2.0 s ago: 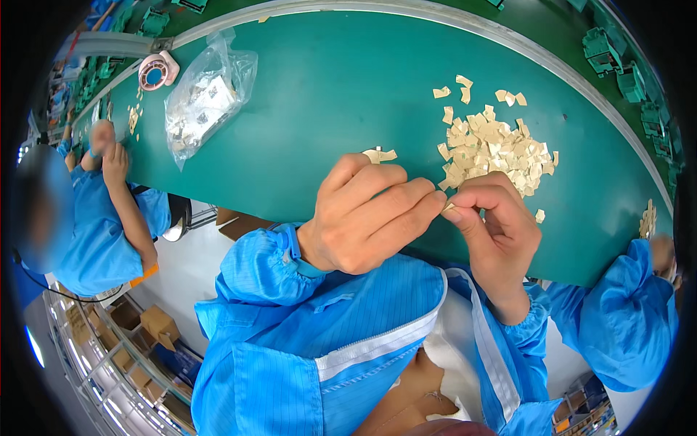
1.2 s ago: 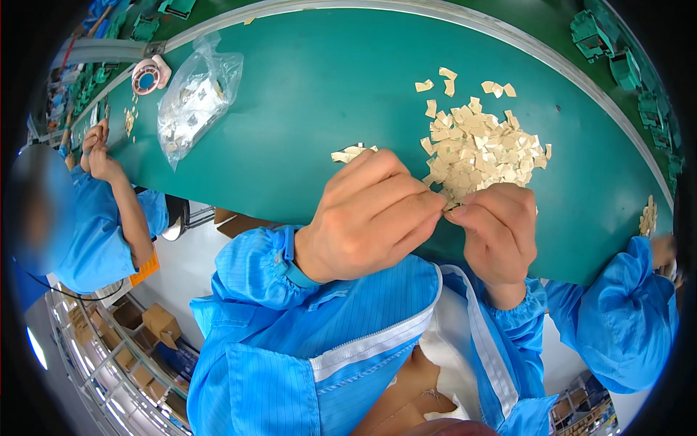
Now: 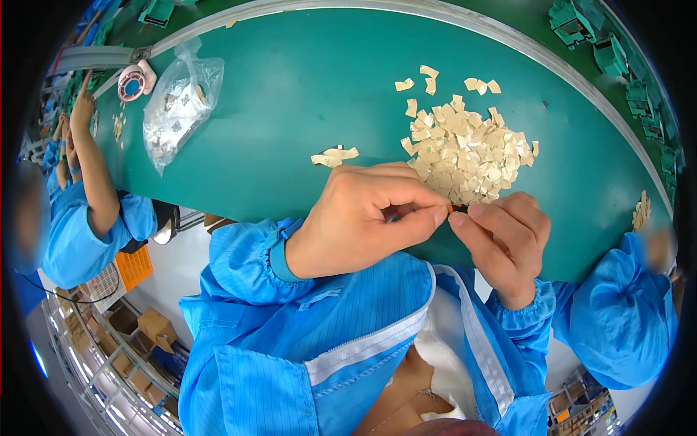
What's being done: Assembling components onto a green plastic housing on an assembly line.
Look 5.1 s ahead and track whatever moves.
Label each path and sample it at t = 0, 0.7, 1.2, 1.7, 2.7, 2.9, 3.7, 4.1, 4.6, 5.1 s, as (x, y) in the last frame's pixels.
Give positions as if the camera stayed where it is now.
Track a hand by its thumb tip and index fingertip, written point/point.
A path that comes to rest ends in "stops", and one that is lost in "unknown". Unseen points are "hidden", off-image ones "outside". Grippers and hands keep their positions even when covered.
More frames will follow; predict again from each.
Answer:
green plastic housing: (571, 23) (571, 23) (571, 23) (484, 124) (374, 141) (368, 140) (362, 143) (339, 132) (341, 135) (365, 135)
black adhesive flex strip: (457, 208) (458, 213) (472, 111) (467, 0) (470, 179) (465, 174) (452, 170) (422, 178) (397, 190) (391, 188)
left hand: (430, 214)/(437, 210) (424, 189)/(428, 197) (434, 172)/(423, 153) (447, 156)/(449, 106) (415, 207)/(406, 144) (414, 206)/(402, 137) (415, 201)/(399, 143) (378, 181)/(380, 130) (369, 188)/(377, 152) (350, 196)/(382, 153)
right hand: (455, 229)/(458, 215) (463, 229)/(468, 220) (555, 28)/(609, 23) (534, 82)/(489, 6) (454, 186)/(475, 163) (448, 183)/(469, 160) (436, 179)/(458, 153) (443, 217)/(456, 159) (414, 199)/(435, 186) (411, 181)/(426, 175)

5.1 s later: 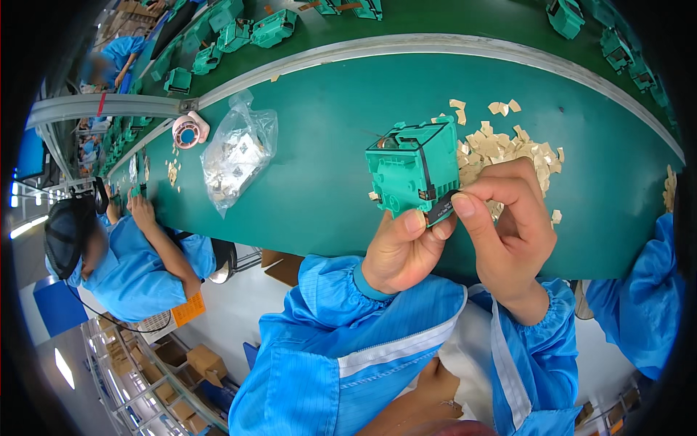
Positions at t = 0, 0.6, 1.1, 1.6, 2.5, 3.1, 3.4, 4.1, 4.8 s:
green plastic housing: (414, 167) (416, 165) (416, 165) (416, 166) (423, 169) (416, 169) (425, 170) outside hidden
black adhesive flex strip: hidden hidden hidden hidden hidden hidden hidden (396, 189) (414, 178)
left hand: (407, 219)/(429, 181) (400, 209)/(433, 189) (398, 210)/(433, 190) (401, 211)/(436, 182) (408, 205)/(436, 176) (444, 208)/(443, 173) (443, 203)/(441, 176) (390, 194)/(382, 177) (364, 177)/(365, 163)
right hand: (454, 200)/(465, 194) (451, 201)/(461, 189) (449, 201)/(463, 189) (452, 199)/(462, 191) (451, 189)/(456, 196) (451, 204)/(451, 171) (454, 204)/(450, 178) (466, 6)/(477, 10) (429, 175)/(428, 172)

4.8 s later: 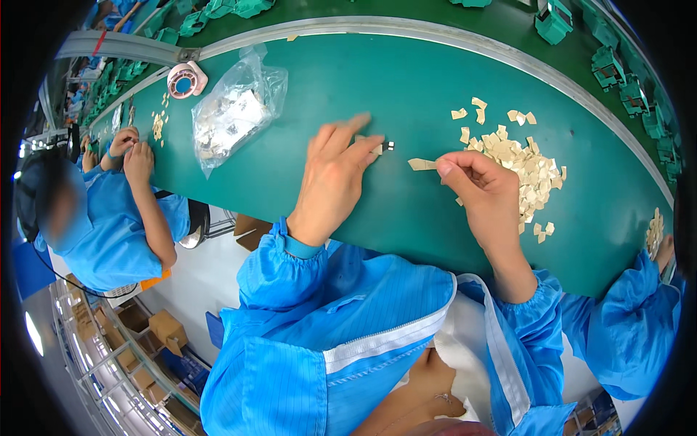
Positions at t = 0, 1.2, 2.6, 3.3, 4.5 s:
black adhesive flex strip: (424, 165) (456, 195) (473, 201) (487, 206) (588, 135)
left hand: (371, 155)/(377, 141) (444, 193)/(452, 180) (448, 196)/(458, 186) (469, 211)/(477, 203) (471, 192)/(471, 177)
right hand: (441, 165)/(439, 162) (467, 205)/(466, 191) (514, 207)/(517, 192) (490, 232)/(494, 209) (595, 141)/(594, 134)

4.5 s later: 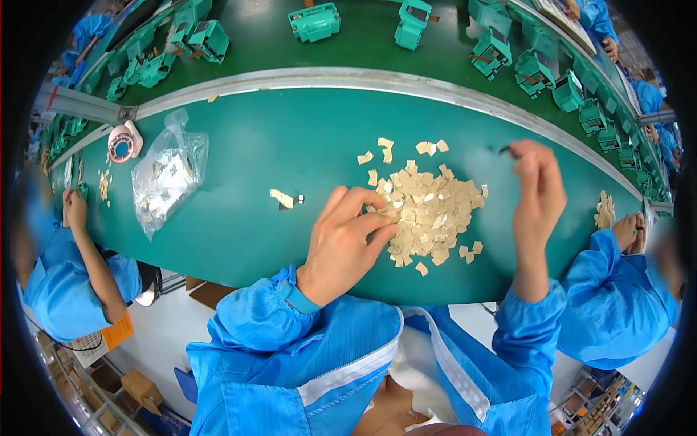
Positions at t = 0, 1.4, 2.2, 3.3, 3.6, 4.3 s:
green plastic housing: (491, 52) (333, 192) (357, 207) (361, 210) (361, 208) (333, 201)
black adhesive flex strip: (507, 150) (474, 134) (419, 249) (421, 243) (420, 239) (370, 244)
left hand: (390, 231)/(387, 217) (343, 237)/(360, 206) (384, 279)/(374, 234) (389, 280)/(373, 227) (387, 277)/(373, 227) (348, 247)/(355, 198)
right hand: (517, 154)/(515, 147) (501, 146)/(477, 132) (403, 254)/(422, 245) (402, 246)/(421, 241) (400, 245)/(420, 235) (422, 269)/(437, 198)

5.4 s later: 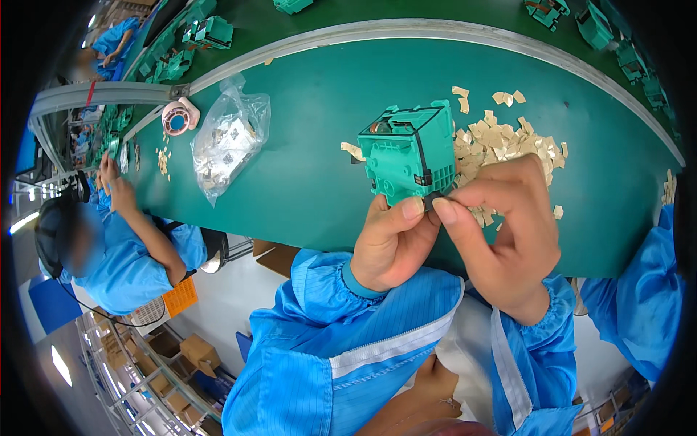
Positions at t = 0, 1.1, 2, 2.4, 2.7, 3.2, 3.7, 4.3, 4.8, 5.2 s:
green plastic housing: (408, 153) (420, 158) (419, 159) (419, 163) (420, 163) (417, 162) (416, 167) (406, 170) (411, 176) (409, 166)
black adhesive flex strip: (433, 201) (439, 196) (441, 194) (437, 191) (439, 192) (441, 197) (446, 202) (452, 201) (456, 211) (450, 205)
left hand: (410, 200)/(429, 162) (402, 211)/(435, 175) (409, 208)/(437, 173) (402, 208)/(437, 167) (399, 210)/(437, 167) (409, 219)/(429, 169) (415, 223)/(434, 169) (435, 230)/(421, 164) (441, 238)/(426, 175) (424, 217)/(431, 168)
right hand: (446, 206)/(461, 192) (449, 200)/(463, 188) (454, 199)/(468, 189) (489, 161)/(487, 159) (472, 173)/(464, 172) (463, 199)/(465, 176) (468, 191)/(471, 177) (479, 205)/(466, 188) (467, 195)/(466, 192) (481, 182)/(479, 169)

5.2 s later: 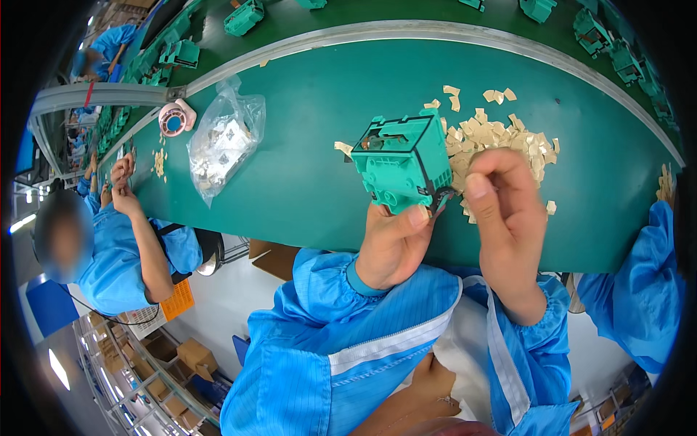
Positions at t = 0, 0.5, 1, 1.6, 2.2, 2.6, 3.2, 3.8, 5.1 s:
green plastic housing: (401, 161) (403, 157) (414, 158) (420, 159) (420, 161) (415, 163) (419, 158) outside hidden
flex strip with cream backing: (343, 148) (343, 148) (343, 148) (343, 148) (343, 148) (343, 148) (343, 148) (343, 148) (473, 209)
left hand: (416, 211)/(423, 164) (418, 204)/(421, 161) (411, 201)/(427, 170) (412, 199)/(433, 173) (406, 202)/(429, 169) (400, 205)/(429, 171) (412, 205)/(431, 167) (340, 154)/(326, 134) (448, 208)/(457, 198)
right hand: (472, 175)/(470, 162) (450, 197)/(460, 189) (450, 183)/(460, 181) unknown

